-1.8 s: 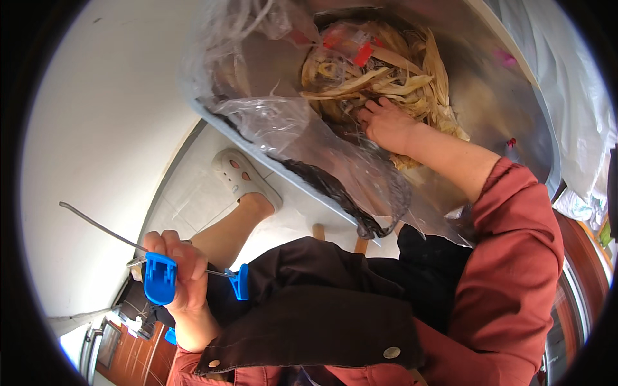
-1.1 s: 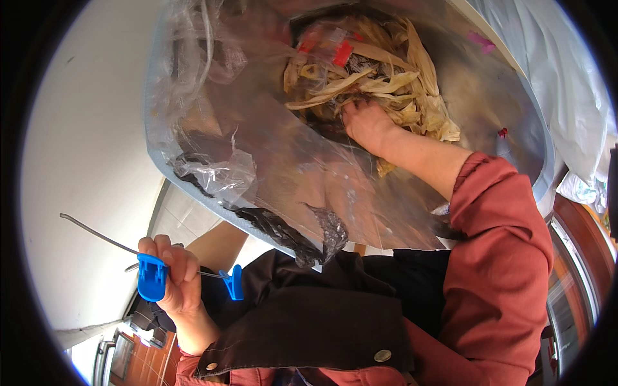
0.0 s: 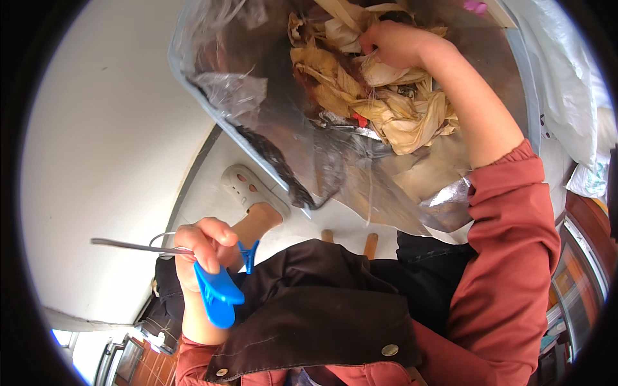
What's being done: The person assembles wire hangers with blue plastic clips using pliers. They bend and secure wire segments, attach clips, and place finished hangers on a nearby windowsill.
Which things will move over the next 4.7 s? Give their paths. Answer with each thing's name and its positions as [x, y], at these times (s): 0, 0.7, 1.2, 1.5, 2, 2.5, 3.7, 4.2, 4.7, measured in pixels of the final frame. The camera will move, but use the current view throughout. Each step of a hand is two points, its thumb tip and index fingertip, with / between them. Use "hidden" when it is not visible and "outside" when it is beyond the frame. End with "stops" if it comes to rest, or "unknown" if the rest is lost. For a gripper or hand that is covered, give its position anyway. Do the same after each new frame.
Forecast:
wire hanger with blue clip: [185, 252] [242, 241] [233, 242] [233, 241] [227, 236] [228, 235] [223, 227] [221, 226] [219, 221]
blue plastic clip: [218, 293] [290, 271] [269, 270] [269, 268] [266, 262] [269, 260] [265, 248] [264, 248] [260, 242]
dried corn husks: [372, 85] [384, 84] [397, 85] [397, 82] [367, 88] [361, 89] [368, 100] [412, 80] [420, 68]
left hand: [206, 272]/[208, 270] [269, 270]/[274, 245] [252, 271]/[262, 251] [253, 266]/[262, 248] [248, 264]/[257, 241] [253, 263]/[257, 238] [254, 251]/[250, 233] [252, 253]/[249, 232] [243, 247]/[248, 228]
right hand: [382, 54]/[371, 51] [392, 45]/[381, 35] [406, 41]/[402, 37] [407, 41]/[402, 39] [404, 11]/[398, 8] [441, 8]/[436, 3] [384, 78]/[376, 73] [440, 52]/[431, 31] [451, 40]/[447, 31]

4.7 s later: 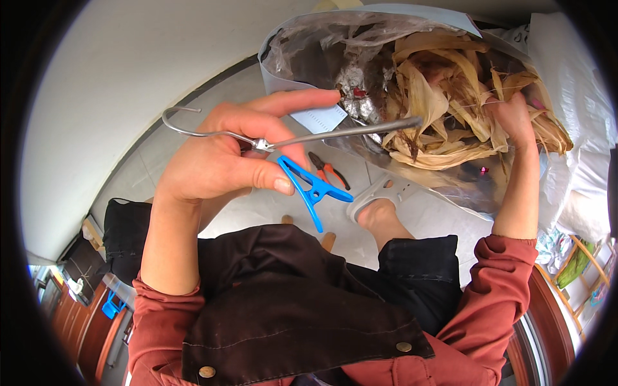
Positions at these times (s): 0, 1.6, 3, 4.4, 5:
wire hanger with blue clip: [263, 146] [205, 299] [231, 270] [249, 268] [223, 254]
blue plastic clip: [315, 191] [318, 325] [275, 322] [305, 295] [289, 270]
dried corn husks: [459, 101] [444, 204] stops
left hand: [294, 189]/[296, 170] [285, 333]/[280, 298] [262, 303]/[286, 244] [260, 280]/[300, 261] [277, 276]/[262, 231]
right hand: [492, 94]/[490, 86] [334, 371]/outside [256, 352]/[266, 379] [277, 314]/[272, 299] [305, 316]/[317, 252]

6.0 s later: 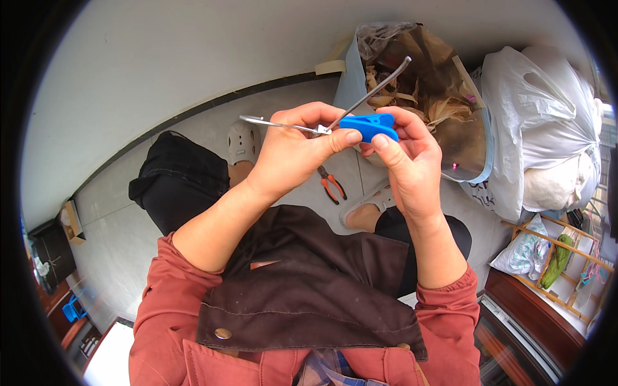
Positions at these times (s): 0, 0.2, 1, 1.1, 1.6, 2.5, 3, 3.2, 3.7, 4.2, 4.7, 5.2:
wire hanger with blue clip: [323, 130] [324, 127] [309, 116] [300, 109] [295, 116] [344, 148] [310, 104] [307, 74] [248, 35] [204, 30] [210, 38] [258, 27]
blue plastic clip: [369, 127] [372, 129] [349, 104] [338, 89] [340, 133] [376, 155] [364, 99] [381, 73] hidden hidden hidden hidden
dried corn husks: [425, 101] [425, 101] [425, 101] [425, 101] [425, 101] [411, 110] [417, 104] stops
left hand: [357, 136]/[352, 124] [356, 129]/[352, 128] [333, 107]/[337, 109] [319, 96]/[326, 99] [322, 131]/[321, 118] [361, 156]/[369, 144] [348, 108]/[344, 99] [355, 80]/[355, 65] [283, 13]/[294, 12] [216, 4]/[240, 2] outside/[209, 21] outside/[279, 21]
right hand: [376, 139]/[380, 110] [385, 126]/[377, 116] [402, 119]/[392, 112] [409, 119]/[399, 114] [438, 114]/[438, 106] [426, 103]/[428, 92] [364, 115]/[367, 87] [378, 79]/[381, 55] unknown

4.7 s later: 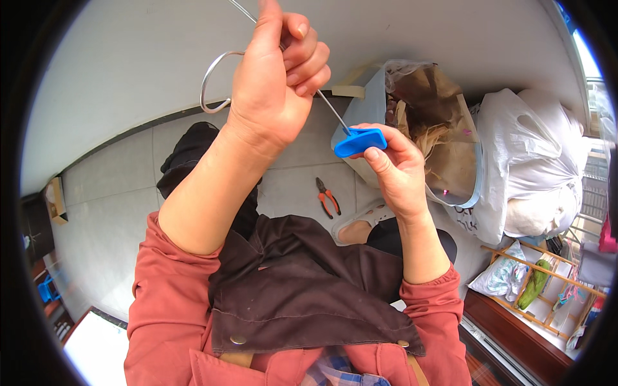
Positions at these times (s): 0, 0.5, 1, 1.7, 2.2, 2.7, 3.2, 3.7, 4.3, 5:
wire hanger with blue clip: [282, 48] [324, 51] [387, 135] [420, 130] [413, 126] [348, 104] [301, 99] [296, 105] [299, 195] [300, 192]
orange-handled pliers: [326, 196] [326, 196] [326, 196] [326, 196] [326, 196] [326, 196] [322, 197] [327, 162] [306, 201] [301, 203]
left hand: outside/[294, 35] [347, 27]/[351, 55] [395, 158]/[388, 117] [395, 153]/[381, 169] [389, 145]/[388, 166] [333, 124]/[339, 135] [292, 112]/[301, 115] [286, 126]/[292, 133] [296, 199]/[298, 201] [300, 196]/[300, 194]
right hand: [365, 150]/[363, 128] [371, 154]/[364, 141] [387, 143]/[384, 131] [415, 128]/[403, 128] [406, 147]/[396, 124] [364, 159]/[359, 158] [320, 212]/[331, 199] [323, 180]/[320, 169] [318, 213]/[320, 201] [310, 210]/[312, 204]

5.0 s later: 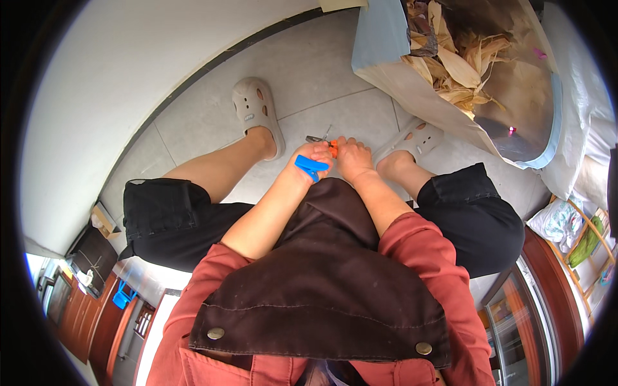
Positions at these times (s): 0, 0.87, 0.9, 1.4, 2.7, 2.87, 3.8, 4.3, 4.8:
wire hanger with blue clip: [323, 140] [321, 131] [321, 129] [328, 114] [314, 80] [313, 101] [256, 228] [255, 222] [255, 204]
orange-handled pliers: [331, 147] [343, 145] [343, 145] [365, 140] [353, 141] [353, 181] outside outside outside
left hand: [324, 144]/[323, 144] [324, 140]/[329, 136] [325, 141]/[330, 135] [326, 126]/[328, 116] [307, 58]/[313, 50] [304, 80]/[311, 67] [376, 241]/[394, 256] [374, 232]/[396, 250] [370, 204]/[400, 215]
right hand: [343, 154]/[344, 146] [358, 146]/[357, 136] [358, 146]/[357, 136] [364, 147]/[366, 134] [339, 147]/[347, 134] [339, 163]/[349, 141] [435, 296]/[484, 240] [441, 281]/[483, 223] [441, 290]/[485, 222]

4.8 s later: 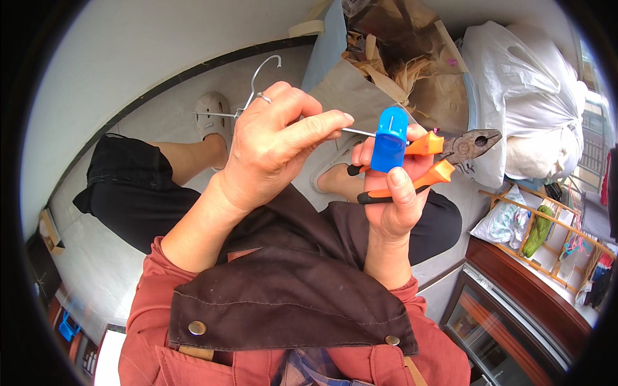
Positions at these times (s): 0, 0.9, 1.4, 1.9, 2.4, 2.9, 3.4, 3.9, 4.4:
wire hanger with blue clip: [243, 116] [261, 72] [375, 23] [356, 24] [329, 67] [311, 109] [337, 130] [352, 139] [338, 125]
orange-handled pliers: [435, 158] [391, 139] [374, 144] [349, 176] [326, 151] [314, 174] [319, 234] [340, 209] [325, 177]
left hand: [324, 132]/[346, 117] [324, 135]/[331, 118] [336, 152]/[334, 128] [294, 135]/[294, 124] [270, 167]/[269, 155] [256, 197]/[266, 196] [227, 213]/[259, 220] [257, 245]/[277, 234] [265, 223]/[291, 222]
right hand: [393, 177]/[408, 129] [363, 149]/[372, 130] [357, 149]/[355, 133] [340, 190]/[330, 175] [323, 171]/[316, 143] [309, 190]/[296, 168] [309, 258]/[291, 232] [328, 227]/[319, 194] [310, 192]/[307, 168]

